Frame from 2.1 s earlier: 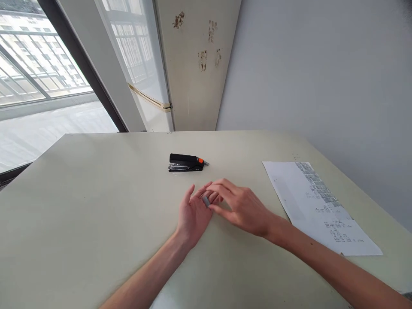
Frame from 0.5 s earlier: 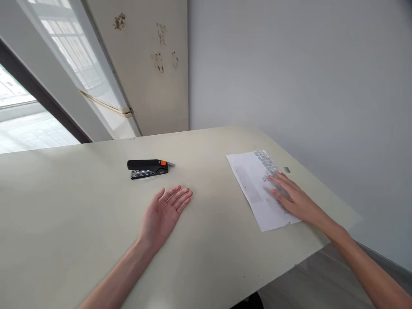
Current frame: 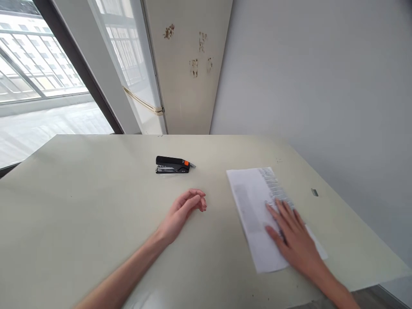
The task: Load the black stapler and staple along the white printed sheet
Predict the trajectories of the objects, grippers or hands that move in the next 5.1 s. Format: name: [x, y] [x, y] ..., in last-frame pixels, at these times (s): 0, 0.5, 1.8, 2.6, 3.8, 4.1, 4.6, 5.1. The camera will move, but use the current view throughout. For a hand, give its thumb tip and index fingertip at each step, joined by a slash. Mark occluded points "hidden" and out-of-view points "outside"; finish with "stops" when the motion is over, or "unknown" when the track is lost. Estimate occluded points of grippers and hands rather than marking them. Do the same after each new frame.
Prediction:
black stapler with orange button: [173, 165] [173, 165] [222, 188] stops
white printed sheet: [269, 216] [174, 245] [160, 243] stops
left hand: [198, 195]/[204, 199] [191, 227]/[195, 203] [174, 226]/[184, 204] [184, 202]/[185, 180] [184, 203]/[185, 179] [183, 201]/[185, 179] [181, 200]/[185, 179] [180, 200]/[185, 179]
right hand: [268, 230]/[266, 206] [225, 201]/[218, 190] [225, 189]/[220, 182] [225, 192]/[222, 184] stops

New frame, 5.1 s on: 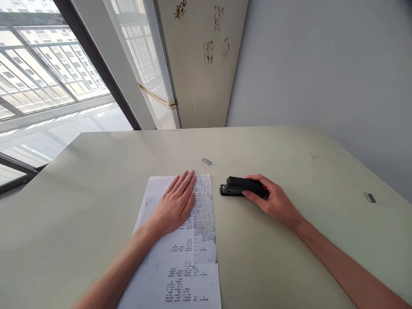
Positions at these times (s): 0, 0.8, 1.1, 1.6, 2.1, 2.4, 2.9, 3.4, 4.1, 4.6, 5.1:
black stapler with orange button: [243, 187] [243, 187] [245, 186] [244, 187] [245, 187] [245, 187] [246, 191] [246, 194] [247, 191] [247, 193] [258, 198]
silver staple strip: [207, 161] [207, 161] [207, 159] [207, 162] [207, 164] [207, 163] [216, 186] [219, 205] hidden hidden hidden
left hand: [195, 197]/[200, 174] [200, 162]/[202, 157] [210, 160]/[210, 159] [207, 159]/[204, 160] [209, 161]/[206, 163] [210, 157]/[205, 160] [214, 188]/[215, 185] [220, 204]/[223, 204] [232, 200]/[230, 194] [221, 199]/[216, 195] [218, 202]/[212, 199]
right hand: [244, 191]/[243, 183] [244, 191]/[242, 182] [244, 190]/[243, 180] [245, 191]/[244, 181] [245, 192]/[244, 181] [245, 191]/[244, 181] [247, 196]/[244, 185] [246, 197]/[244, 189] [265, 174]/[253, 176] [253, 189]/[248, 186] [259, 203]/[259, 195]

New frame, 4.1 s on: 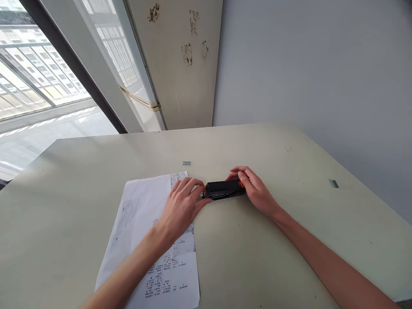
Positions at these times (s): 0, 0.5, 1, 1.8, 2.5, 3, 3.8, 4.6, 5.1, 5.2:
black stapler with orange button: [225, 189] [225, 191] [235, 194] stops
left hand: [210, 198]/[209, 193] [200, 199]/[196, 195] [197, 202]/[192, 199] [204, 198]/[198, 196] [204, 197]/[198, 197] stops
right hand: [239, 171]/[231, 174] [228, 187]/[226, 184] [234, 199]/[236, 192] stops

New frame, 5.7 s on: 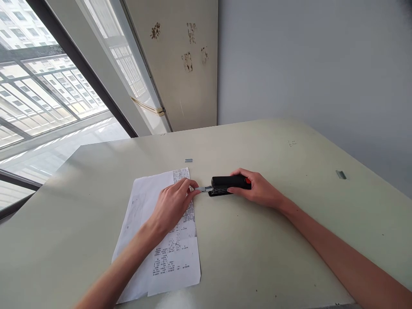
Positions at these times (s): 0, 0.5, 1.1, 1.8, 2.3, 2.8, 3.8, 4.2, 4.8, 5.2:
black stapler with orange button: [230, 185] [230, 185] [229, 185] [230, 192] [230, 194] [228, 193] [228, 194] [230, 197] [228, 199] [229, 201]
white printed sheet: [160, 229] [160, 229] [160, 229] [160, 229] [160, 229] [160, 229] [160, 229] [159, 240] [162, 244] [172, 242]
silver staple strip: [202, 190] [201, 189] [201, 191] [203, 205] hidden hidden hidden hidden hidden hidden
left hand: [199, 189]/[196, 189] [198, 191]/[195, 190] [200, 189]/[197, 191] [201, 207]/[200, 205] [216, 200]/[207, 200] [214, 199]/[205, 200] [168, 260]/[175, 230] outside/[176, 256] [153, 304]/[178, 267] [173, 291]/[195, 258]
right hand: [228, 189]/[231, 183] [228, 189]/[231, 183] [228, 189]/[230, 183] [229, 197]/[229, 188] [228, 199]/[228, 191] [227, 199]/[228, 191] [227, 200]/[228, 192] [227, 203]/[229, 195] [227, 206]/[229, 197] [227, 209]/[229, 199]

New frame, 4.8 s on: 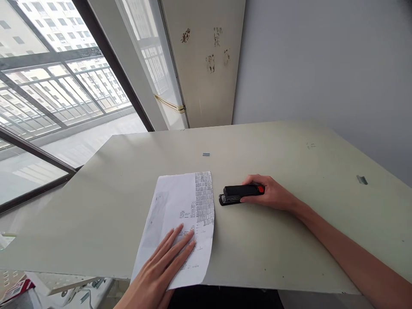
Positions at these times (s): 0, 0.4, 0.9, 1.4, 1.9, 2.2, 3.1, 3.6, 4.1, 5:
black stapler with orange button: [241, 194] [243, 196] [243, 204] [242, 206] [231, 208] [226, 210] [256, 201] [252, 201] [229, 213] [241, 212]
white printed sheet: [179, 226] [188, 225] [193, 225] stops
left hand: [170, 274]/[194, 246] [187, 266]/[209, 241] [215, 285]/[225, 247] [217, 248]/[230, 220] [226, 248]/[237, 221] [227, 247]/[237, 223] [227, 247]/[235, 224] [227, 246]/[235, 225] [212, 249]/[226, 229] [195, 244]/[206, 219]
right hand: [241, 200]/[243, 193] [241, 203]/[242, 195] [241, 213]/[241, 203] [242, 189]/[238, 190] [216, 182]/[213, 190] [212, 186]/[209, 186] [215, 191]/[212, 185] [213, 194]/[209, 181] [232, 209]/[221, 198] [248, 217]/[240, 199]

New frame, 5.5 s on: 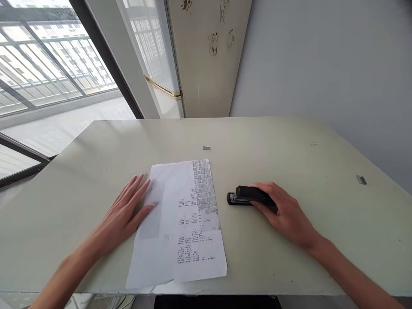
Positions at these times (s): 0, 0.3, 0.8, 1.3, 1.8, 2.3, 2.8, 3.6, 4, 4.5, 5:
black stapler with orange button: [251, 197] [247, 182] [248, 179] [248, 179] [248, 179] [248, 179] [248, 179] [248, 179] [248, 179] [241, 178] [234, 180]
white printed sheet: [181, 220] [181, 220] [181, 220] [181, 220] [181, 220] [179, 228] [192, 226] [306, 186] [300, 184] [303, 186] [303, 186]
left hand: [150, 207]/[151, 181] [148, 207]/[145, 180] [151, 219]/[151, 187] stops
right hand: [255, 201]/[249, 187] [252, 185]/[247, 173] [252, 238]/[244, 225] [224, 241]/[221, 223] [225, 240]/[220, 219] [205, 216]/[203, 213] [211, 201]/[202, 201] [330, 173]/[319, 172] [300, 188]/[291, 172] [251, 179]/[243, 172] [253, 165]/[242, 168]

